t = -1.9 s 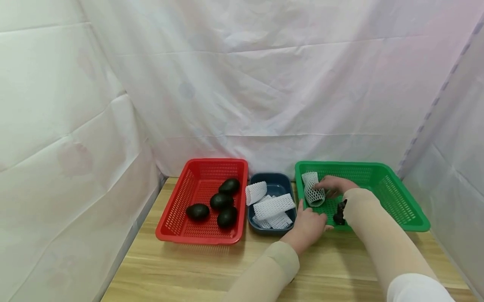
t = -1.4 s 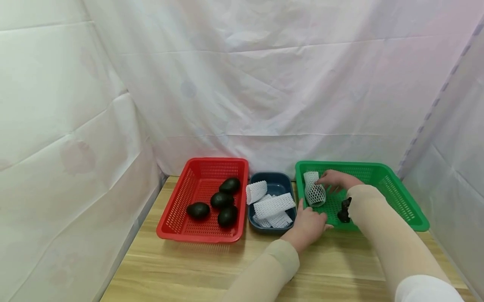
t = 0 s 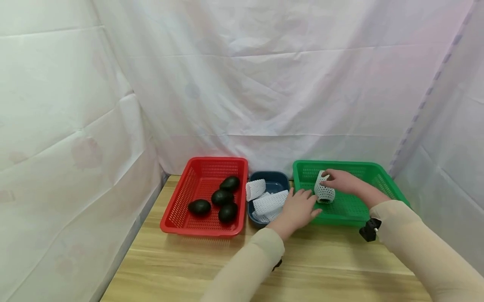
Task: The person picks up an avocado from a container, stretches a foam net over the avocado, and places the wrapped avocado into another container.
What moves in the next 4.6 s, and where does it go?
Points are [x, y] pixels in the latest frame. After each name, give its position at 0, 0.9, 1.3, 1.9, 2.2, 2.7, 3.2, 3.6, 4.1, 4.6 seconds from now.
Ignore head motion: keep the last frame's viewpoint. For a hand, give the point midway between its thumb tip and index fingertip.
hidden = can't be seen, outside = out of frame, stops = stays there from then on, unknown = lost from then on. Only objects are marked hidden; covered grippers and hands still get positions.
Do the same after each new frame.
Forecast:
dark avocado: [228, 213] [228, 213] [229, 213] [231, 212] [231, 211] [230, 211] [229, 210] [227, 203] [242, 202] [263, 210]
left hand: [321, 205] [272, 200] [250, 205] [233, 214] [232, 215] [234, 218] [233, 214] [233, 206] [248, 206] [262, 212]
right hand: [321, 181] [314, 195] [310, 202] [305, 219] [303, 229] [298, 239] [297, 238] [293, 234] [287, 228] [283, 215]

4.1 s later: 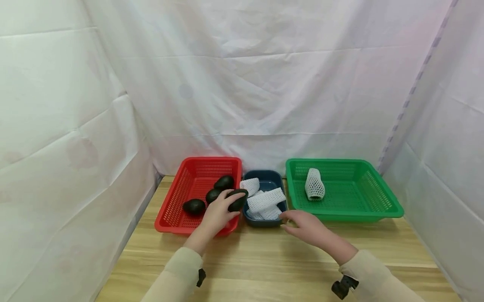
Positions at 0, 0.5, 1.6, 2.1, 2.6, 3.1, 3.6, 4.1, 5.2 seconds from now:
dark avocado: [236, 200] [257, 208] [268, 236] [265, 235] [264, 233] [264, 235] [264, 235] [264, 235] [274, 246]
left hand: [242, 204] [256, 210] [267, 239] [260, 239] [256, 237] [255, 236] [255, 235] [254, 233] [253, 231]
right hand: [280, 224] [276, 212] [279, 233] [277, 233] stops

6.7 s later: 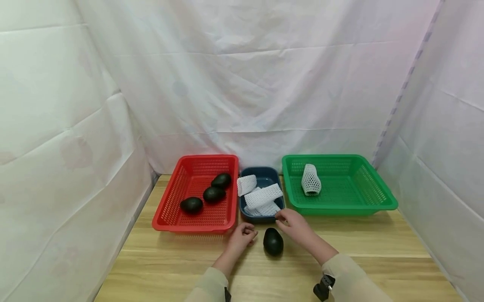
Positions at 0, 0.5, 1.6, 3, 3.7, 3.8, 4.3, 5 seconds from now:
white foam net sleeve: [264, 196] [264, 196] [261, 200] [260, 215] [271, 208] [273, 208] [286, 213] [290, 218]
left hand: [256, 233] [258, 224] [260, 225] [259, 214] [268, 220] [268, 221] [267, 235] [278, 240]
right hand: [276, 223] [274, 216] [276, 207] [266, 218] [272, 218] [275, 219] [293, 223] [305, 230]

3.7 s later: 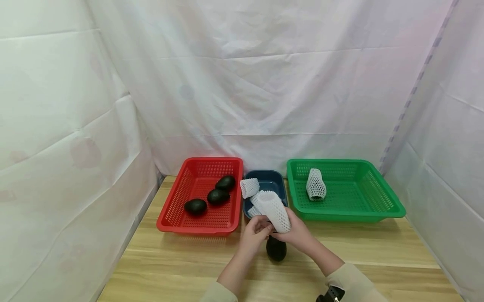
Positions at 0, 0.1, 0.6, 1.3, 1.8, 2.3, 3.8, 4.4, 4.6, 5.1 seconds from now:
dark avocado: [276, 247] [276, 247] [276, 246] [278, 246] [271, 234] [263, 215] [269, 225] stops
white foam net sleeve: [275, 211] [277, 212] [290, 217] [294, 222] [301, 222] [302, 224] [293, 228] [288, 229] stops
left hand: [271, 224] [272, 224] [271, 239] [282, 244] [274, 229] [259, 216] [265, 222] stops
right hand: [275, 222] [279, 223] [297, 228] [308, 234] [315, 234] [317, 232] [306, 237] [300, 234] [299, 235] [289, 231]

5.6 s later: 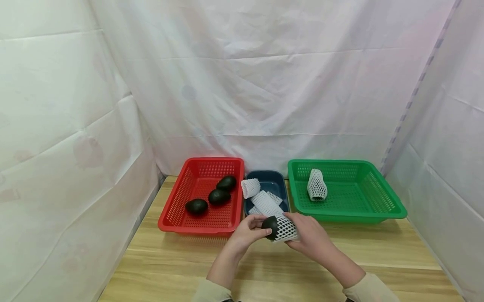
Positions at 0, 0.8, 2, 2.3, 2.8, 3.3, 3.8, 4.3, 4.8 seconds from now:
dark avocado: [275, 228] [280, 230] [281, 229] [282, 226] [281, 224] [272, 215] [272, 212] [273, 214] [278, 214]
white foam net sleeve: [286, 229] [285, 230] [281, 229] [282, 226] [281, 224] [271, 212] [271, 208] [269, 210] [275, 212]
left hand: [269, 226] [272, 227] [270, 224] [258, 221] [278, 226] [262, 214] [255, 209] [256, 211] [265, 215]
right hand: [285, 230] [281, 232] [275, 232] [277, 227] [275, 223] [276, 228] [280, 222] stops

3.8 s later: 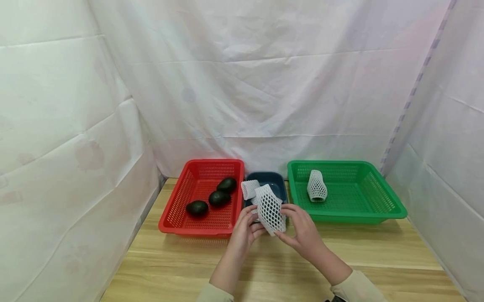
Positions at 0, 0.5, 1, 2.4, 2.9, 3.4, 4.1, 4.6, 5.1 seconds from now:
dark avocado: [271, 212] [273, 214] [277, 215] [314, 193] [310, 186] [309, 184] [304, 183] stops
white foam net sleeve: [270, 209] [269, 211] [274, 212] [314, 190] [309, 183] [308, 181] [304, 181] stops
left hand: [255, 210] [255, 212] [264, 216] [309, 225] stops
right hand: [279, 223] [278, 221] [280, 219] [320, 188] [316, 182] [314, 178] [310, 176] [311, 178] [311, 182]

